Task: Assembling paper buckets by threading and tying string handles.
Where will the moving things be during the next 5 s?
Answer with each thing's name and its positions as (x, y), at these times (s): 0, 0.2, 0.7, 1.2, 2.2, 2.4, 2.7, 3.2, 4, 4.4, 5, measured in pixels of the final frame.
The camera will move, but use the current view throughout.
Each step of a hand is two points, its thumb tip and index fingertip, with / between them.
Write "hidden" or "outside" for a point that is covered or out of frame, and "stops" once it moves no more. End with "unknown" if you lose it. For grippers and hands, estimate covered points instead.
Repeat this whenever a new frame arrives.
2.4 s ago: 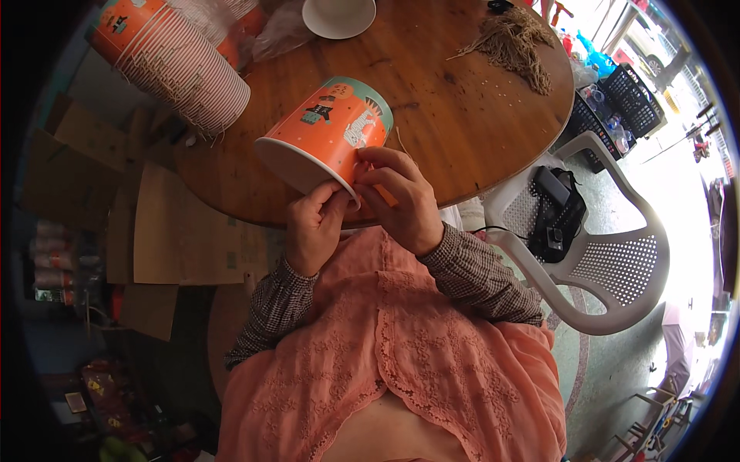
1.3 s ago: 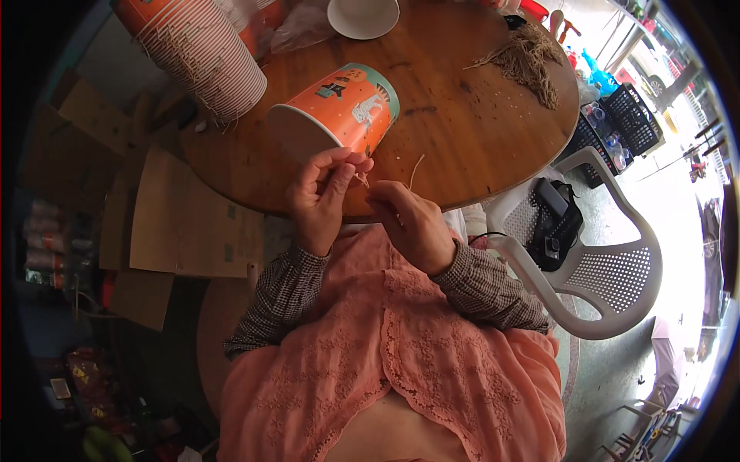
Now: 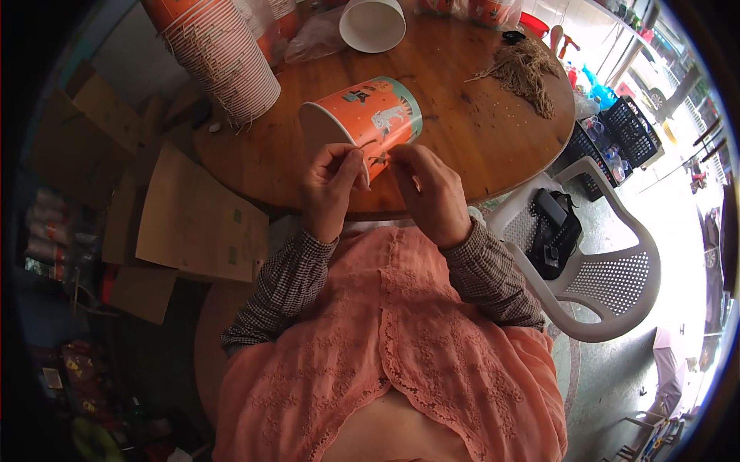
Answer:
orange printed paper bucket: (363, 125) (365, 124) (378, 127) (379, 126) (377, 117) (378, 116) stops
tan twine handle string: (377, 156) (381, 169) (388, 198) (404, 191) (402, 175) (403, 176) (384, 136) (397, 186) (395, 177) (401, 174) (393, 153)
left hand: (364, 156)/(369, 152) (377, 160)/(384, 156) (372, 150)/(384, 156) (382, 151)/(387, 153) (378, 139)/(386, 138) (375, 137)/(384, 136) (377, 139)/(381, 135) (380, 143)/(381, 136) (370, 128)/(385, 132) (380, 137)/(387, 137) (369, 139)/(372, 141)
right hand: (400, 170)/(395, 152) (397, 185)/(388, 163) (409, 157)/(409, 142) (402, 149)/(403, 143) (394, 136)/(389, 130) (393, 145)/(392, 132) (393, 151)/(400, 144) (395, 149)/(400, 140) (405, 141)/(407, 129) (405, 137)/(404, 130) (411, 131)/(408, 136)

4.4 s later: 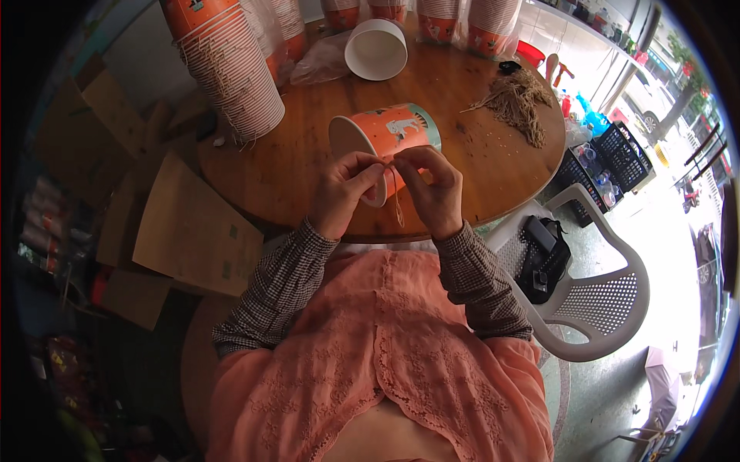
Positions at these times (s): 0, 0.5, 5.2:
tan twine handle string: (397, 199) (390, 179) (380, 147)
right hand: (401, 164)/(401, 157) (408, 158)/(404, 163) (394, 150)/(394, 151)

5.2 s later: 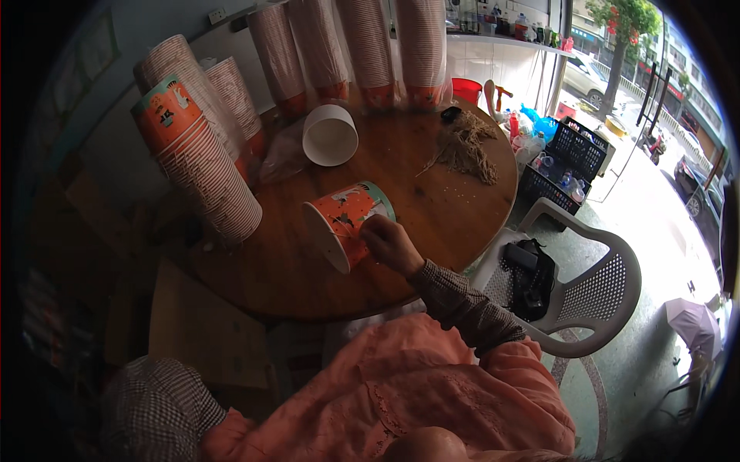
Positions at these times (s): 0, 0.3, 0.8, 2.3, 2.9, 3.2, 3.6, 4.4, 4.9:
orange printed paper bucket: (348, 222) (348, 222) (347, 219) (361, 269) (357, 267) (355, 259) (355, 261) (342, 247) (347, 242)
tan twine handle string: (350, 234) (356, 235) (357, 238) (332, 208) (331, 205) (332, 200) (336, 205) (356, 232) (376, 286)
right hand: (363, 235)/(363, 234) (368, 231)/(367, 229) (366, 227)/(364, 225) (337, 165)/(335, 163) (340, 159)/(338, 157) (336, 162)/(333, 160) (337, 165)/(335, 160) (376, 192)/(367, 186) (390, 293)/(381, 274)

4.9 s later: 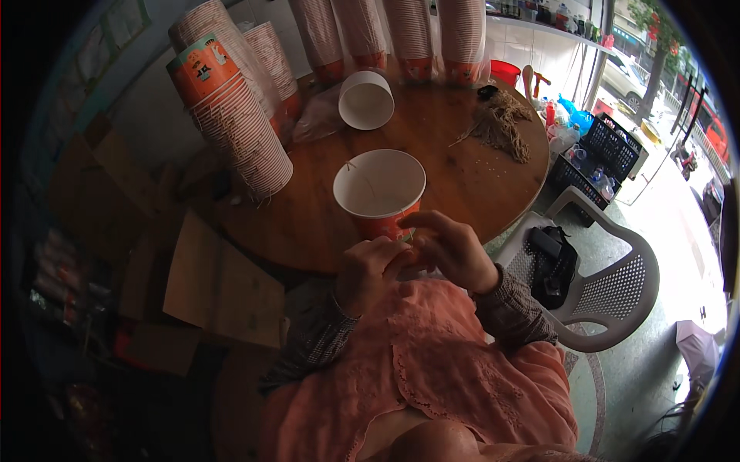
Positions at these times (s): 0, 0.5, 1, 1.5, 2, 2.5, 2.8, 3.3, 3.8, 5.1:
tan twine handle string: (405, 238) (399, 241) (408, 235) (405, 235) (405, 209) (416, 203) (409, 202) (412, 203) (414, 209) (422, 213)
left hand: (407, 256)/(407, 246) (397, 247)/(393, 244) (406, 236)/(395, 251) (402, 239)/(399, 240) (402, 222)/(398, 212) (404, 205)/(403, 192) (399, 209)/(399, 192) (405, 215)/(404, 202) (408, 215)/(407, 201) (413, 221)/(410, 215)
right hand: (419, 245)/(411, 226) (411, 250)/(407, 245) (415, 250)/(414, 243) (417, 249)/(415, 239) (440, 177)/(442, 174) (431, 199)/(431, 196) (419, 210)/(422, 201) (417, 216)/(419, 209) (423, 220)/(425, 214) (426, 223)/(429, 218)

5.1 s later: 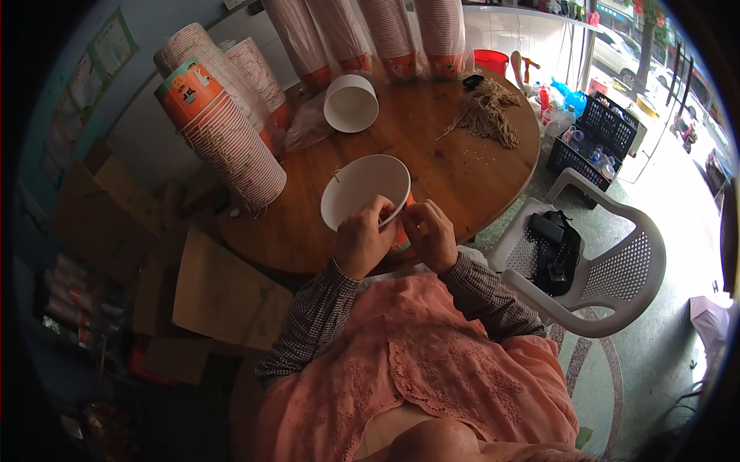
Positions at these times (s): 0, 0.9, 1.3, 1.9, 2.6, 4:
tan twine handle string: (404, 209) (403, 211) (403, 209) (400, 209) (396, 211) (375, 158)
left hand: (395, 217)/(392, 212) (397, 216)/(394, 211) (400, 215)/(398, 206) (400, 212)/(402, 209) (396, 211)/(402, 206) (370, 189)/(371, 185)
right hand: (409, 218)/(411, 213) (405, 219)/(408, 213) (407, 216)/(409, 211) (406, 216)/(410, 211) (405, 217)/(407, 209) (380, 200)/(379, 196)

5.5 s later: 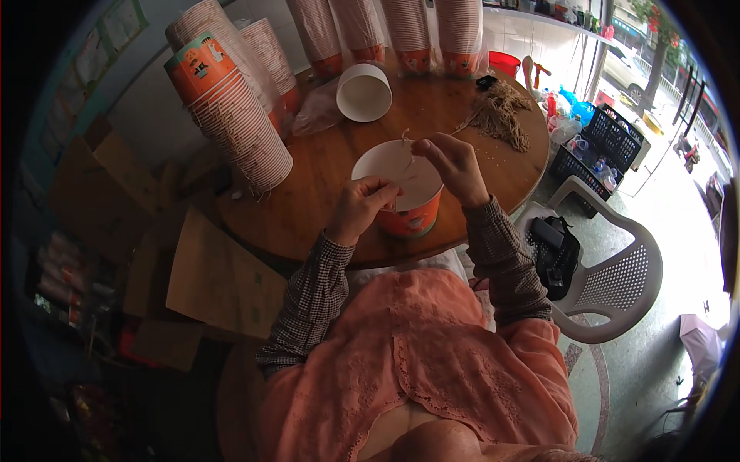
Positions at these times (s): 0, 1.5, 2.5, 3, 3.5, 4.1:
tan twine handle string: (406, 169) (401, 183) (404, 179) (406, 179) (409, 180) (401, 160)
right hand: (424, 144)/(417, 145) (417, 166)/(410, 171) (419, 179)/(414, 172) (416, 170)/(420, 175) (414, 166)/(427, 180) (399, 179)/(416, 186)

